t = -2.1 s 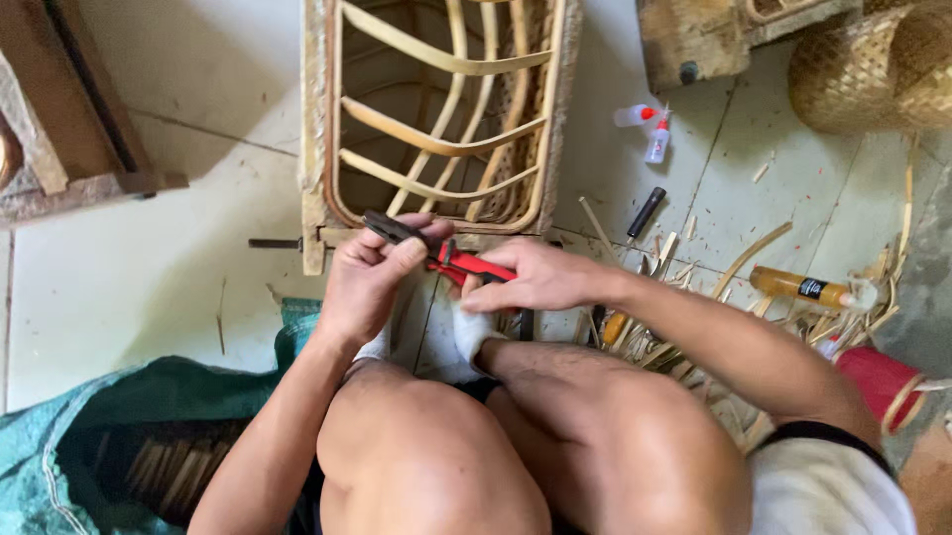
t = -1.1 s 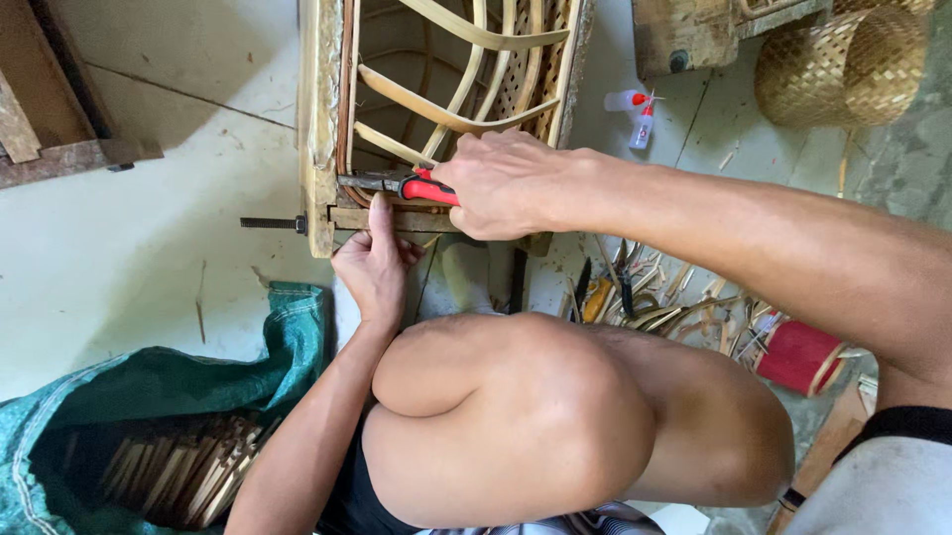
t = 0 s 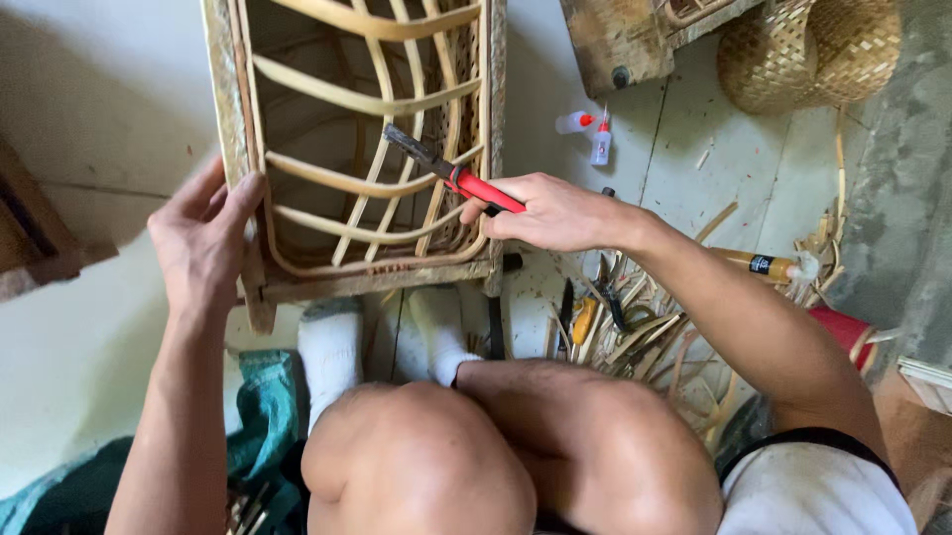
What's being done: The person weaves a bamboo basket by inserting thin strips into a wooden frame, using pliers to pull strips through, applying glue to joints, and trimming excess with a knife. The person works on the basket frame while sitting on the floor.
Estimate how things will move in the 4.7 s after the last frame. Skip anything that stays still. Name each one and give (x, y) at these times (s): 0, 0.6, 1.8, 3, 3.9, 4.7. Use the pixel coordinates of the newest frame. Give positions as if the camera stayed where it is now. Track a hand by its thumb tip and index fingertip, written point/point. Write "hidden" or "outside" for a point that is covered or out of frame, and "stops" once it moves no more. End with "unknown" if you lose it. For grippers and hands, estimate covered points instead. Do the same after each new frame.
red-handled pliers: (457, 178) (507, 94) outside outside (533, 237) (527, 256)
wooden frame with bamboo basket: (364, 119) (336, 104) (341, 107) (349, 104) (334, 115) (327, 115)
left hand: (255, 183)/(228, 148) (229, 51)/(212, 16) (236, 101)/(187, 34) (251, 99)/(217, 49) (236, 189)/(221, 157) (301, 313)/(311, 270)
right hand: (489, 228)/(471, 222) (522, 147)/(504, 148) (437, 18)/(416, 46) (444, 3)/(441, 26) (523, 267)/(517, 271) (514, 283)/(506, 284)

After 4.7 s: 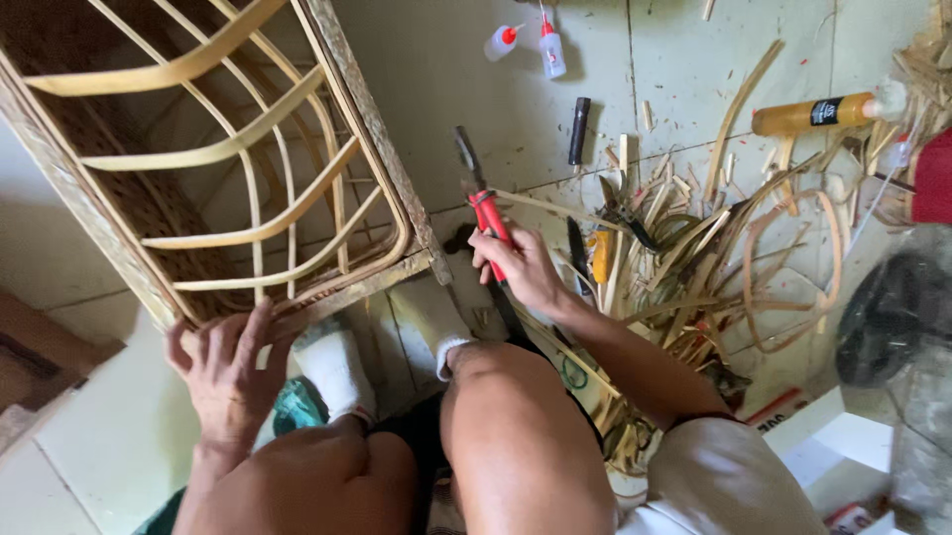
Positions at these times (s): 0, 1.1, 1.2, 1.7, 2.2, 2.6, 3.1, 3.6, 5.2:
red-handled pliers: (483, 204) (439, 109) (400, 57) (470, 185) (469, 160) (498, 163) outside (488, 147) (532, 278)
wooden frame with bamboo basket: (208, 141) (209, 135) (206, 134) (234, 153) (217, 131) (199, 124) (219, 124) (231, 109) (218, 153)
left hand: (285, 335)/(265, 298) (320, 328)/(293, 291) (318, 327)/(291, 291) (304, 334)/(316, 303) (304, 325)/(295, 294) (266, 333)/(230, 296) (254, 330)/(195, 298) (120, 215)/(116, 209) (235, 350)/(216, 319)
right hand: (476, 238)/(473, 242) (448, 154)/(470, 95) (425, 111)/(432, 30) (479, 205)/(490, 152) (486, 197)/(491, 144) (498, 192)/(524, 143) (390, 37)/outside (486, 184)/(499, 135) (476, 39)/outside

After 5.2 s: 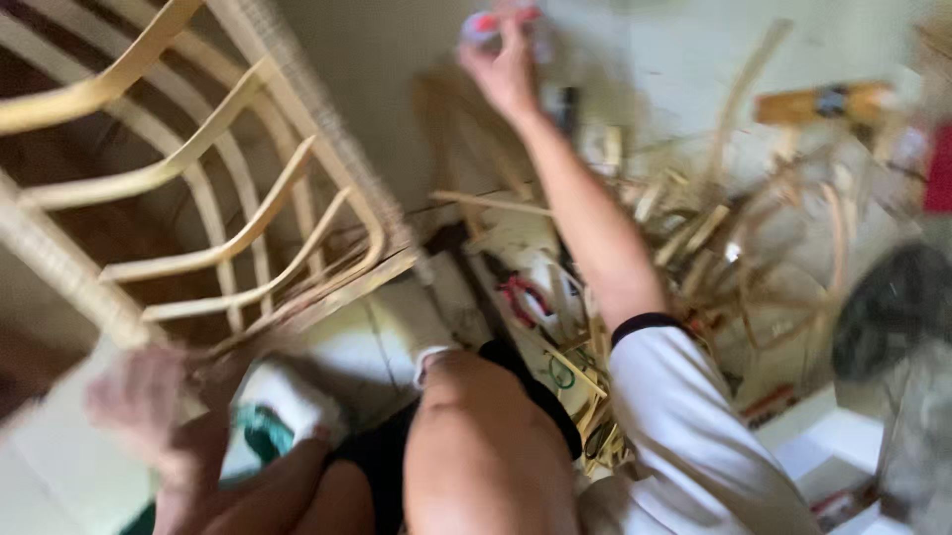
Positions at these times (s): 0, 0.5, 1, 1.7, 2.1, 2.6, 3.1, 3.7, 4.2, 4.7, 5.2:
glue bottle with red cap: (480, 28) (507, 41) (225, 9) outside outside outside outside outside outside (306, 48) (300, 34)
wooden frame with bamboo basket: (171, 156) (205, 179) (163, 149) (193, 133) (195, 131) (203, 137) (187, 148) (190, 145) (185, 144) (184, 146) (172, 140)
left hand: (201, 361)/(177, 332) (259, 346)/(264, 319) (48, 245)/outside outside outside outside outside (4, 121)/outside (8, 138)/outside (1, 111)/(4, 123) outside/(6, 114)
right hand: (454, 27)/outside (484, 56)/(502, 29) (257, 52)/outside outside outside outside outside outside outside (303, 54)/(331, 76) (296, 30)/(325, 64)

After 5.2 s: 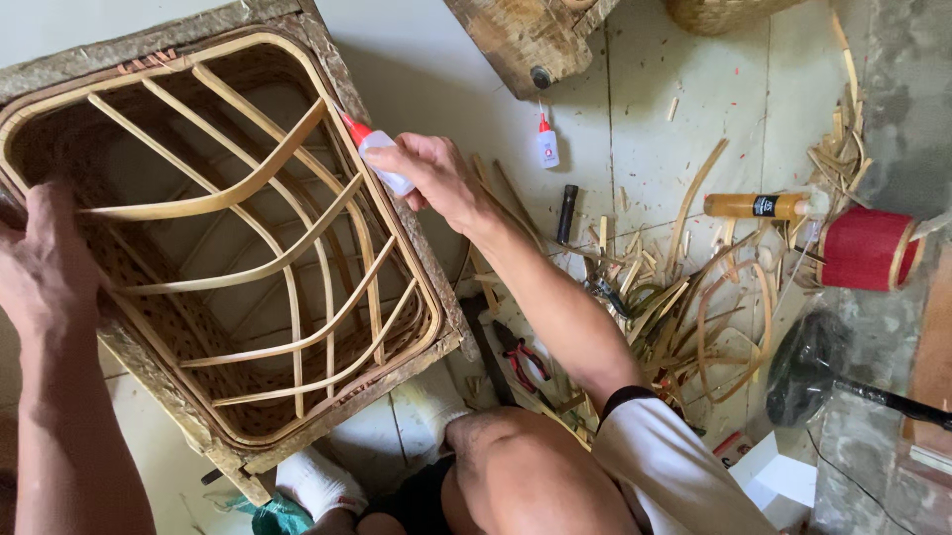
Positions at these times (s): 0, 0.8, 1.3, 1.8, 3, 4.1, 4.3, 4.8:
glue bottle with red cap: (382, 158) (415, 213) (426, 246) (459, 318) (477, 338) (444, 355) (448, 355) (411, 372)
wooden frame with bamboo basket: (223, 230) (221, 228) (227, 230) (242, 243) (270, 287) (283, 290) (288, 290) (296, 293)
left hand: (48, 188)/(54, 204) (56, 181)/(87, 192) (73, 154)/(87, 158) (115, 234)/(118, 221) (260, 433)/(208, 408) (280, 435)/(223, 393) stops
right hand: (380, 155)/(389, 176) (408, 211)/(405, 216) (424, 247)/(426, 257) (455, 321)/(457, 327) (485, 349)/(479, 320) (454, 361)/(443, 338) (450, 365)/(440, 343) (420, 378)/(405, 357)

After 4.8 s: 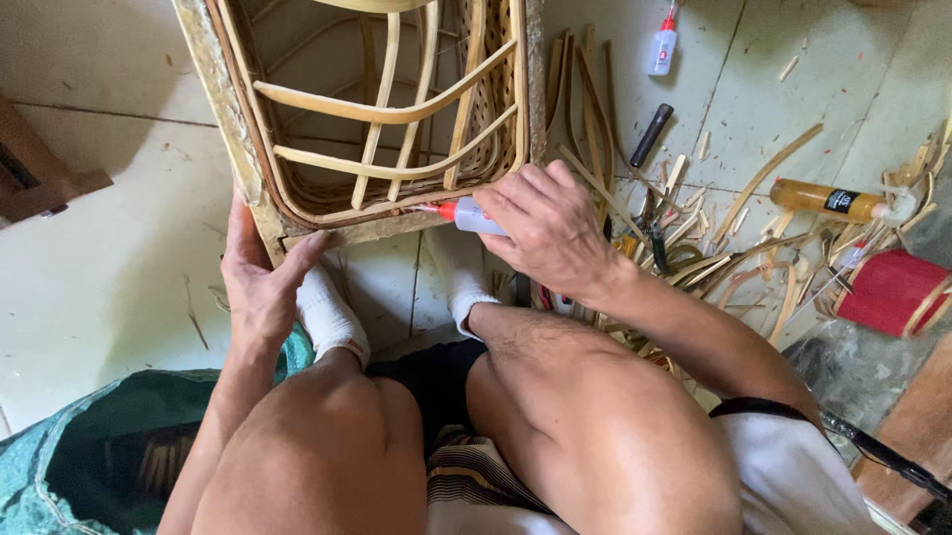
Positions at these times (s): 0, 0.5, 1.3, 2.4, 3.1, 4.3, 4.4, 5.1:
glue bottle with red cap: (474, 215) (439, 223) (336, 108) outside outside outside outside outside
wooden frame with bamboo basket: (375, 92) (383, 90) (387, 51) (387, 31) (379, 10) (377, 7) (377, 7) (369, 12)
left hand: (322, 238)/(268, 172) (326, 237)/(268, 167) (284, 213)/(257, 170) (287, 213)/(259, 169) (288, 216)/(263, 173) (290, 222)/(264, 180) stops
right hand: (480, 228)/(478, 194) (446, 235)/(445, 200) (354, 82)/(326, 59) outside outside outside outside unknown

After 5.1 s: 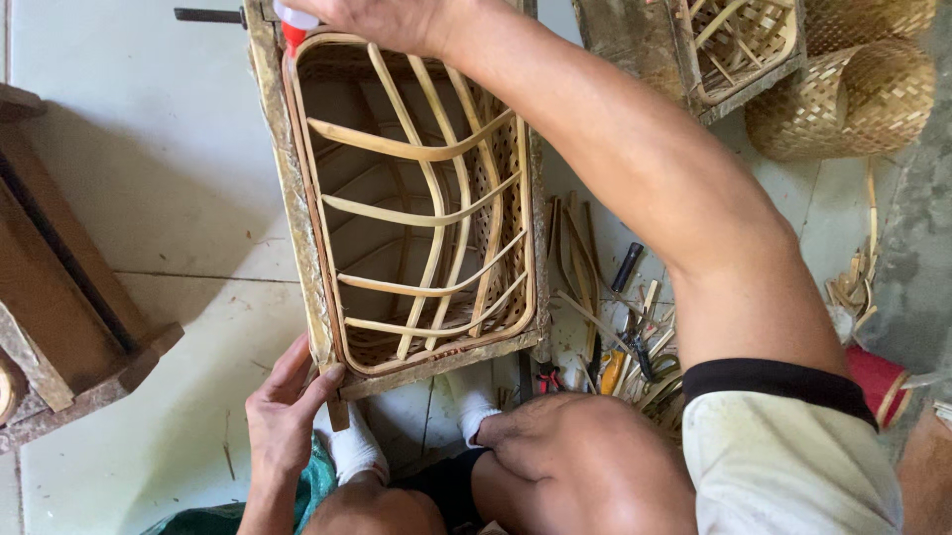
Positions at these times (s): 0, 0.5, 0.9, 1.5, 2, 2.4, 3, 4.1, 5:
glue bottle with red cap: (377, 74) (413, 53) (392, 40) (431, 47) (452, 52) (496, 58) (549, 92) (525, 205) (534, 305)
wooden frame with bamboo basket: (409, 205) (407, 205) (406, 208) (397, 211) (388, 214) (379, 211) (365, 202) (357, 198) (372, 208)
left hand: (336, 375)/(314, 333) (331, 375)/(311, 334) (331, 375)/(311, 334) (327, 376)/(307, 338) (321, 378)/(303, 341) (313, 381)/(294, 347) (303, 386)/(286, 351) (293, 388)/(281, 353) (302, 380)/(293, 348)

